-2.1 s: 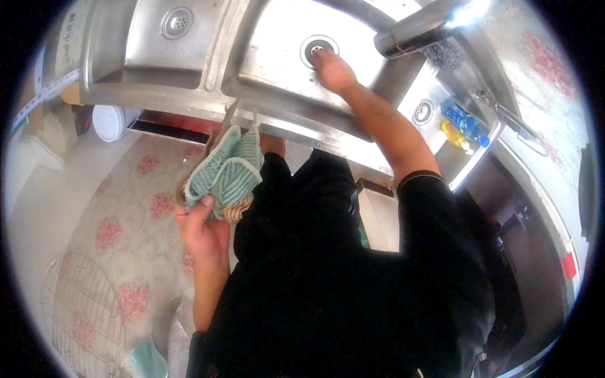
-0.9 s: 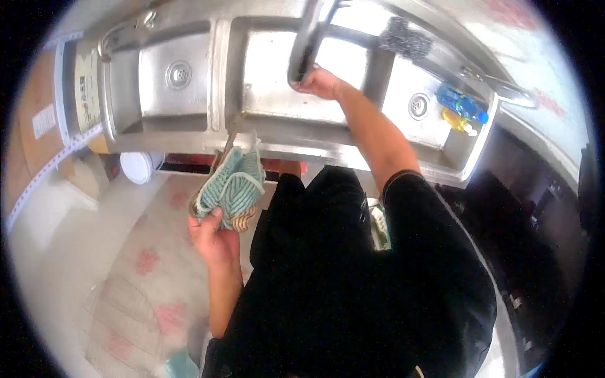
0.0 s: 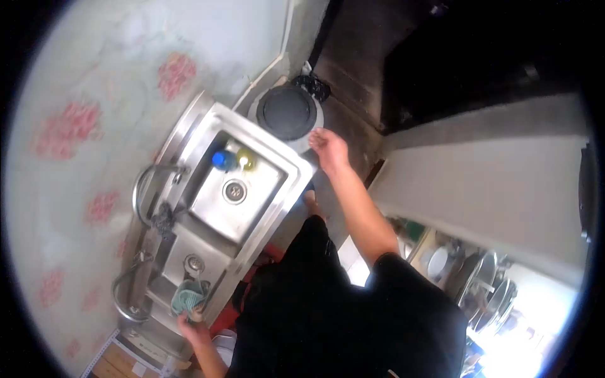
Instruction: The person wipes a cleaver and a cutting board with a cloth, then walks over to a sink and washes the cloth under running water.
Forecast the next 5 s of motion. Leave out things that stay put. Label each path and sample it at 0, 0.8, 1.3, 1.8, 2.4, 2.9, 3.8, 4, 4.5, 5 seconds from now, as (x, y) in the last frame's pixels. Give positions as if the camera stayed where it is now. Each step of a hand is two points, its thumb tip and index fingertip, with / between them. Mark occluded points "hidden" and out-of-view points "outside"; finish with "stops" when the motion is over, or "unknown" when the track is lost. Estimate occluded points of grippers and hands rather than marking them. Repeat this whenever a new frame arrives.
green and brown striped cloth: (189, 299) (221, 298) (217, 318) (207, 336) (190, 321) (186, 290) (184, 290) (178, 284) (177, 286) (183, 281)
chrome faucet handle: hidden hidden hidden (147, 237) (148, 249) (141, 266) stops
left hand: (184, 313)/(184, 302) (216, 317)/(213, 310) (219, 334)/(213, 326) (209, 345)/(203, 338) (190, 328)/(185, 321) (187, 293)/(183, 290) (184, 290)/(182, 288) (179, 286)/(176, 282) (184, 299)/(186, 291) (179, 278)/(179, 273)
right hand: (321, 132)/(316, 131) (331, 81)/(328, 76) (226, 176)/(214, 174) (194, 265)/(195, 262) (148, 256)/(140, 251) (189, 277)/(191, 273) (178, 278)/(179, 281) (173, 277)/(179, 276) (178, 288)/(176, 281) (187, 284)/(186, 276)

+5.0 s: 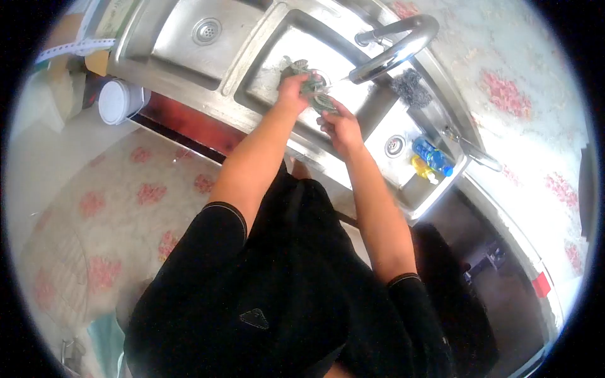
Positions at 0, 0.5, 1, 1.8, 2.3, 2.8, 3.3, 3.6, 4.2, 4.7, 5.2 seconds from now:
green and brown striped cloth: (310, 88) (296, 87) (295, 85) (327, 102) (308, 102) (289, 91) (303, 99) (292, 88) (347, 98) (348, 101) (294, 93)
left hand: (307, 74)/(313, 73) (266, 71)/(288, 69) (270, 70)/(280, 68) (328, 84)/(334, 93) (296, 84)/(303, 84) (284, 84)/(285, 84) (283, 79)/(301, 82) (277, 78)/(280, 70) (331, 75)/(345, 91) (344, 93)/(354, 101) (286, 81)/(288, 82)
right hand: (326, 113)/(326, 100) (327, 95)/(323, 92) (311, 89)/(307, 85) (320, 110)/(329, 110) (322, 87)/(316, 97) (303, 83)/(300, 77) (317, 93)/(318, 86) (309, 89)/(306, 82) (342, 118)/(350, 107) (349, 97)/(353, 103) (312, 84)/(302, 87)

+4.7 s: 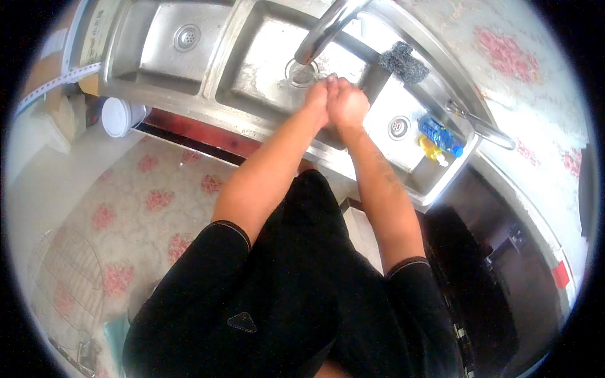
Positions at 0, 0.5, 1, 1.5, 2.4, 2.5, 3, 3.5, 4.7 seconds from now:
green and brown striped cloth: (333, 85) (275, 85) (279, 88) (291, 90) (325, 84) (335, 85) (332, 92) (272, 85) (301, 91)
left hand: (330, 77)/(341, 84) (264, 74)/(268, 74) (269, 71)/(281, 75) (277, 75)/(283, 76) (318, 60)/(329, 77) (333, 60)/(343, 79) (331, 73)/(336, 76) (255, 74)/(261, 75) (296, 69)/(316, 71)
right hand: (329, 80)/(337, 86) (289, 72)/(282, 78) (286, 81)/(285, 72) (301, 80)/(301, 74) (320, 108)/(324, 94) (325, 103)/(329, 92) (335, 72)/(339, 77) (284, 74)/(279, 73) (303, 105)/(303, 87)

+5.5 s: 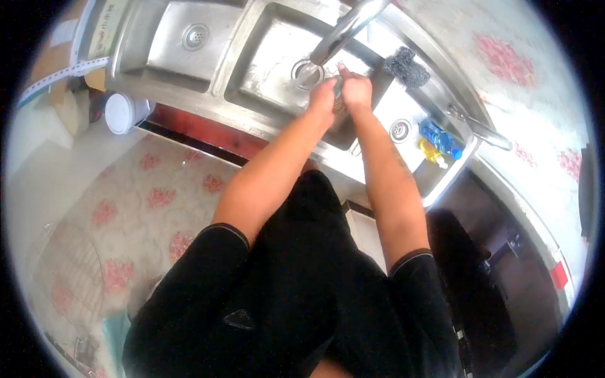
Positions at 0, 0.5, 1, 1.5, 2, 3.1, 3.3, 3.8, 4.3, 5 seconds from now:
green and brown striped cloth: (337, 90) (278, 84) (295, 85) (304, 86) (290, 84) (332, 101) (351, 90) (341, 102) (346, 102) (384, 137)
left hand: (332, 78)/(343, 81) (265, 77)/(258, 72) (276, 64)/(284, 69) (289, 74)/(309, 80) (286, 67)/(302, 73) (340, 93)/(347, 98) (364, 103)/(361, 108) (347, 107)/(339, 107) (343, 115)/(333, 99) (388, 159)/(372, 157)
right hand: (343, 66)/(343, 77) (295, 84)/(291, 75) (301, 88)/(304, 75) (307, 55)/(314, 44) (295, 113)/(284, 97) (343, 81)/(330, 72) (348, 87)/(335, 58) (343, 74)/(341, 80) (360, 69)/(346, 77) (369, 125)/(350, 119)

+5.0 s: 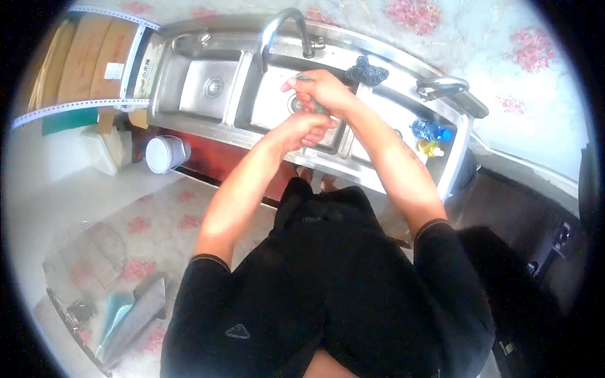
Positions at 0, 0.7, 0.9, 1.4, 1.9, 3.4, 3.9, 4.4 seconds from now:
green and brown striped cloth: (315, 102) (317, 87) (322, 79) (342, 110) (383, 153) (427, 318) (428, 308) (408, 338)
left hand: (333, 123)/(320, 125) (317, 95)/(311, 79) (329, 85)/(318, 61) (332, 125)/(330, 96) (347, 127)/(362, 111) (421, 278)/(418, 275) (435, 306)/(430, 314) (418, 327)/(417, 336)
right hand: (288, 89)/(282, 94) (318, 45)/(319, 59) (333, 45)/(331, 49) (355, 107)/(358, 93) (405, 187)/(404, 175) (431, 320)/(434, 316) (435, 351)/(442, 332) (415, 352)/(421, 344)

